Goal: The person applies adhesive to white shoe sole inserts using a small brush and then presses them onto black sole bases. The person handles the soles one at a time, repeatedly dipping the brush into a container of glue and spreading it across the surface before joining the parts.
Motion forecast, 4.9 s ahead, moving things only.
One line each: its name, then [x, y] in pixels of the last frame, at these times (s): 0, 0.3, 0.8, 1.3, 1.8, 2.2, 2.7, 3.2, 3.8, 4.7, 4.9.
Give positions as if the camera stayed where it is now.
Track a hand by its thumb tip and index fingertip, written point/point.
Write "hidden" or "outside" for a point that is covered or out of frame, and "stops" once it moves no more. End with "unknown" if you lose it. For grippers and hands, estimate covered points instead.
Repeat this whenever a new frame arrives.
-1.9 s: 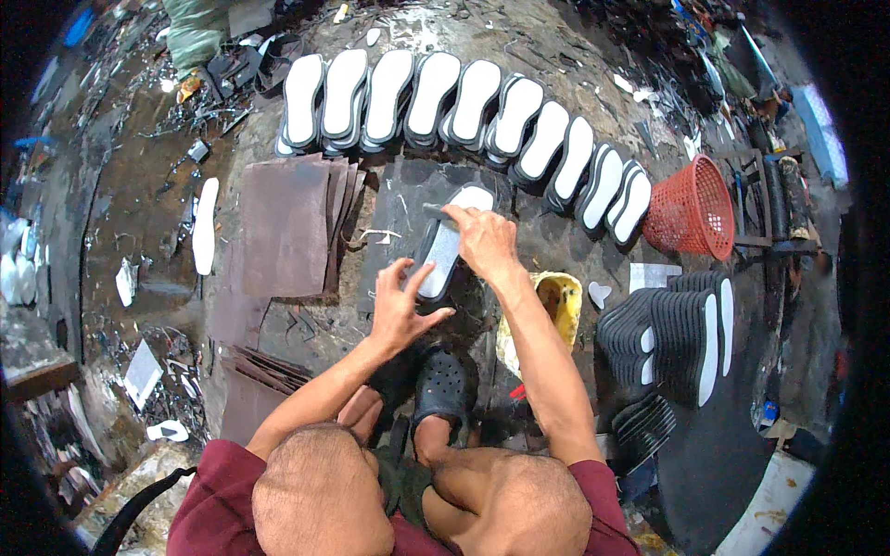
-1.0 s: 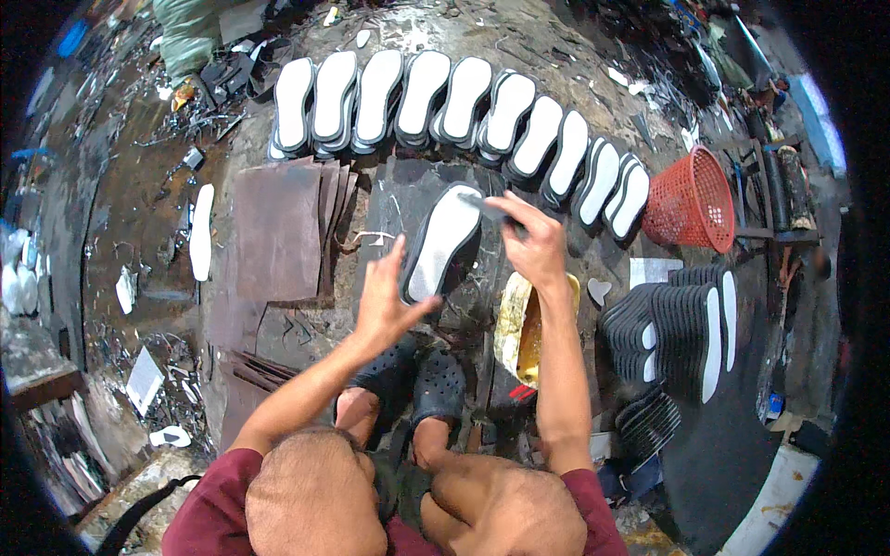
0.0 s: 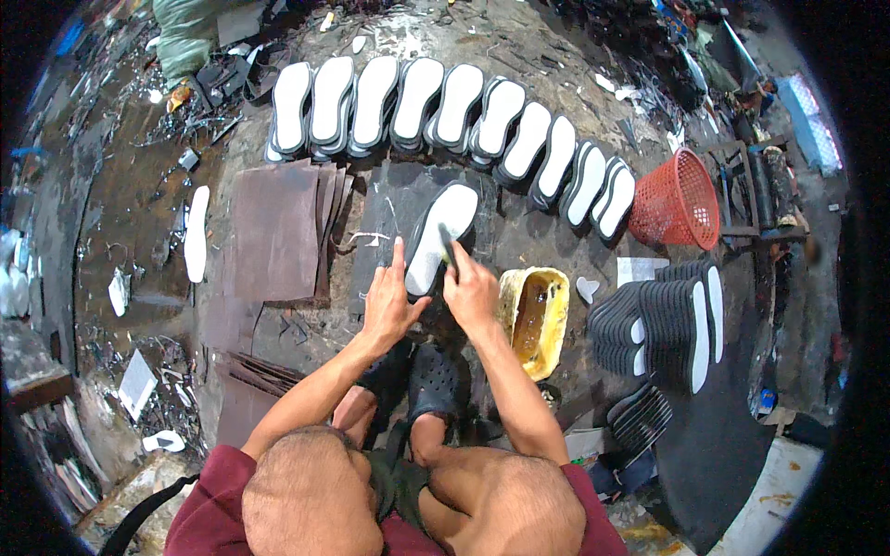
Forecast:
dark flat glue spreader: [446, 242] [431, 231] [405, 305] [591, 293] [594, 297] [494, 198] [433, 243] [374, 287] [462, 200] [433, 224] [412, 276]
black sole with white insert: [439, 238] [444, 234] [446, 237] [462, 216] [537, 137] stops
black sole with white insert: hidden hidden hidden hidden [445, 233] [445, 233] [429, 241] [441, 238] [441, 241] [441, 228] [435, 229]
left hand: [422, 301]/[392, 240] [423, 299]/[389, 244] [356, 266]/[351, 242] [443, 275]/[400, 209] [518, 192]/[507, 144] [413, 308]/[407, 284] [418, 304]/[413, 280] [343, 260]/[340, 240] [424, 303]/[397, 246] [424, 292]/[393, 238] [381, 290]/[355, 256]
right hand: [453, 267]/[453, 240] [451, 250]/[435, 232] [425, 319]/[409, 299] [581, 304]/[593, 289] [587, 308]/[599, 295] [495, 207]/[505, 189] [435, 217]/[420, 203] [399, 304]/[387, 287] [478, 204]/[457, 201] [452, 247]/[440, 224] [437, 290]/[418, 271]

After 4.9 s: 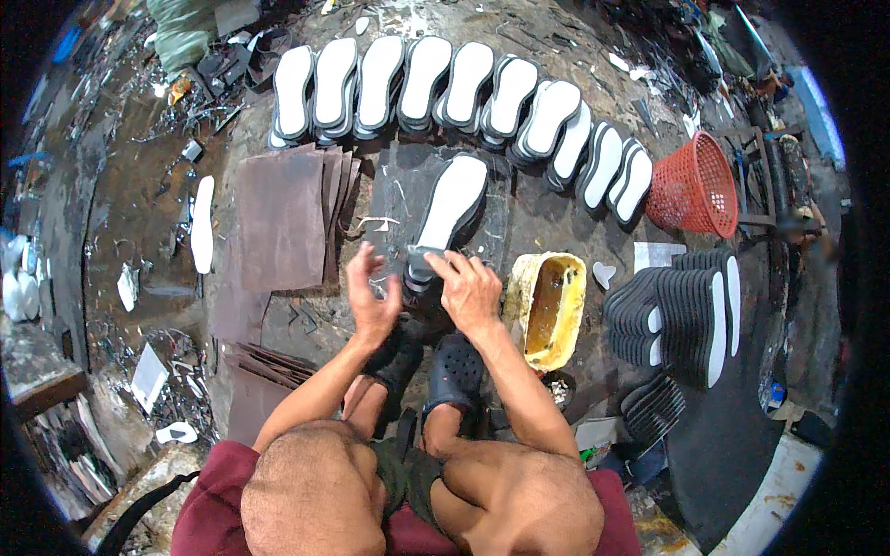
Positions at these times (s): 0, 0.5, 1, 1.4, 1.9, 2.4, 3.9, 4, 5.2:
dark flat glue spreader: [424, 260] [582, 263] [640, 309] [640, 306] [495, 168] [416, 222] [456, 229] [459, 220] [643, 316]
black sole with white insert: [448, 211] [454, 207] [584, 138] [580, 134] stops
black sole with white insert: hidden hidden [443, 220] [443, 220] [443, 220] [443, 220] [445, 230] [446, 228] [604, 152]
left hand: [393, 275]/[365, 240] [435, 259]/[395, 196] [573, 182]/[559, 123] [567, 187]/[568, 150] [427, 290]/[419, 264] [401, 276]/[402, 258] [430, 288]/[394, 233] [429, 287]/[394, 233] [583, 203]/[573, 135]
right hand: [451, 275]/[431, 255] [576, 290]/[589, 266] [628, 320]/[640, 308] [629, 317]/[643, 305] [500, 185]/[513, 167] [432, 228]/[421, 216] [465, 251]/[465, 228] [465, 245]/[462, 222] [631, 325]/[643, 315]

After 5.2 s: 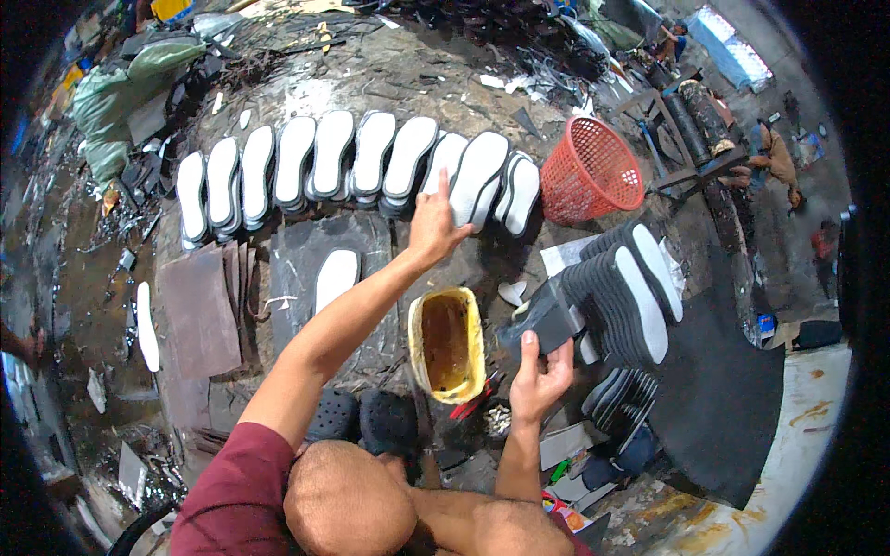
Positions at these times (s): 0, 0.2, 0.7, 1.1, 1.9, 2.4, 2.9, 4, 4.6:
dark flat glue spreader: [542, 322] [528, 329] [452, 335] [497, 405] [362, 379] [291, 358] [348, 250] [323, 356] [495, 358]
black sole with white insert: [476, 177] [489, 188] stops
left hand: [466, 232]/[437, 171] [488, 232]/[467, 183] [345, 352]/[329, 330] [336, 350]/[320, 328] [346, 375]/[335, 341] [270, 369]/[264, 355] [340, 354]/[302, 310] [280, 334]/[271, 315] [332, 343]/[289, 296]
right hand: [530, 335]/[542, 322] [521, 343]/[535, 330] [458, 352]/[468, 333] [514, 413]/[516, 394] [359, 250]/[361, 231] [320, 359]/[301, 349] [364, 256]/[344, 256] [346, 360]/[329, 349] [501, 366]/[511, 344]

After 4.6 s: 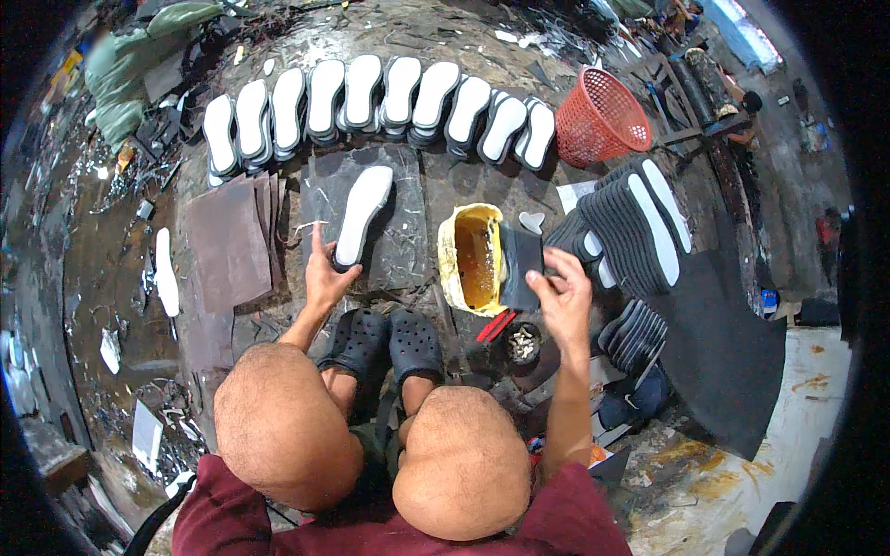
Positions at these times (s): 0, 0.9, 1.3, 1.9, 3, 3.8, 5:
dark flat glue spreader: [520, 268] [511, 292] [507, 302] stops
black sole with white insert: [362, 215] [516, 118] [537, 144] stops
stack of black soles: [633, 335] [633, 335] [633, 335] [633, 342] [570, 336] [689, 360] [365, 258]
left hand: [356, 270]/[314, 225] [483, 192]/[475, 109] [497, 182]/[515, 141] [595, 339]/[606, 321] [576, 337]/[553, 305] [672, 366]/[693, 322] [332, 233]/[327, 237]
right hand: [526, 277]/[534, 258] [500, 165]/[503, 158] [534, 176]/[534, 172] [672, 349]/[672, 356] [597, 334]/[597, 342] [695, 379]/[696, 388] [362, 224]/[375, 217]

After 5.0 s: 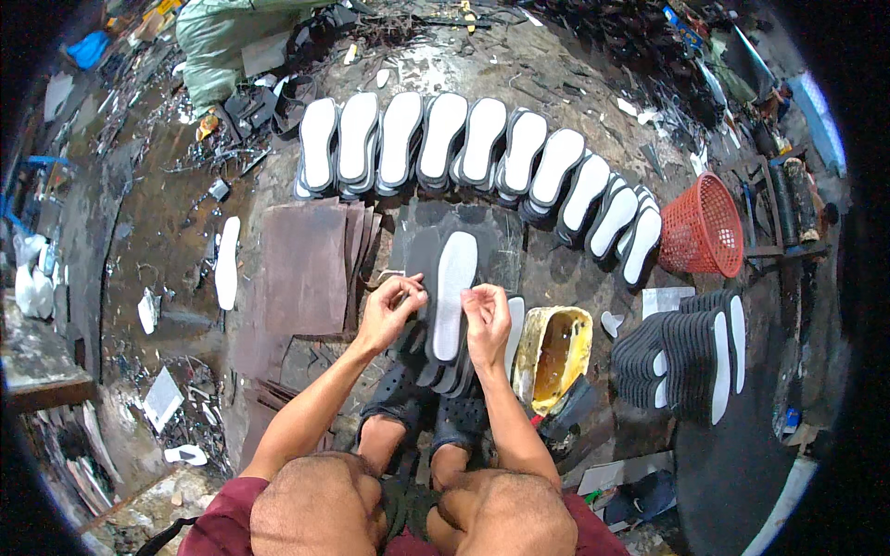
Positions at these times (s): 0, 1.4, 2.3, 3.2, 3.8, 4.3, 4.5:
stack of black soles: [445, 317] [426, 306] [438, 280] [430, 284] [439, 282] [440, 288] [451, 276]
black sole with white insert: [512, 334] [512, 334] [512, 334] [499, 344] [487, 290] hidden hidden
left hand: [423, 295]/[416, 296] [415, 325]/[384, 277] [422, 312]/[393, 247] [455, 318]/[395, 251] [457, 317]/[399, 252] [425, 315]/[385, 253] [443, 307]/[396, 251]
right hand: [458, 297]/[472, 291] [444, 323]/[467, 296] [450, 312]/[476, 277] [474, 355]/[494, 330] [476, 309]/[496, 281] [443, 303]/[506, 267] [447, 299]/[507, 267]

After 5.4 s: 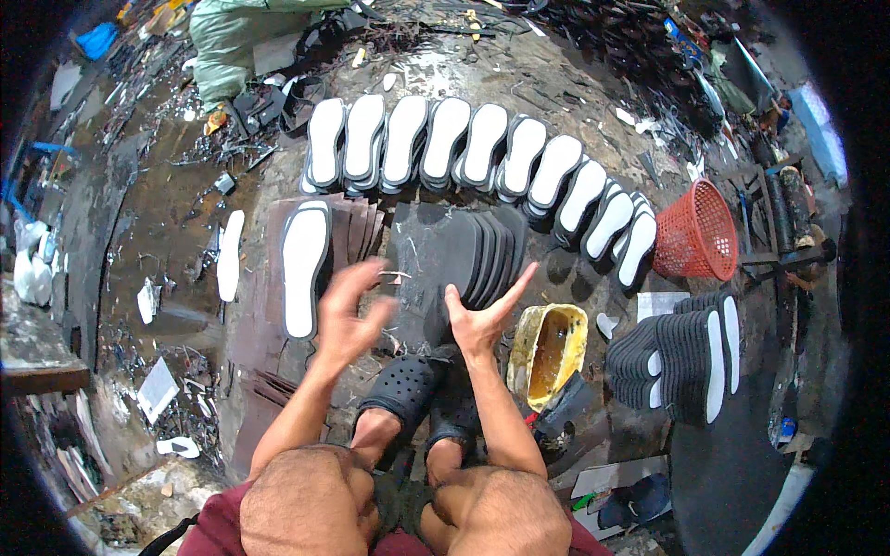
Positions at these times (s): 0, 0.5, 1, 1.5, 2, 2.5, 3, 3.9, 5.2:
dark flat glue spreader: [565, 406] [565, 406] [561, 410] [555, 333] [575, 422] [532, 257] [495, 209] [384, 332] [497, 259]
left hand: [380, 301]/[366, 257] [459, 317]/[425, 236] [445, 302]/[426, 246] [459, 282]/[437, 248] [443, 335]/[431, 308] [449, 330]/[439, 307] [451, 334]/[442, 312] [346, 277]/[338, 256] [455, 322]/[418, 263]
right hand: [453, 287]/[536, 267] [462, 339]/[489, 291] [574, 410]/[589, 405] [551, 351]/[564, 336] [589, 430]/[596, 413] [542, 255]/[553, 242] [496, 225]/[498, 210] [416, 337]/[402, 323] [498, 272]/[503, 244]

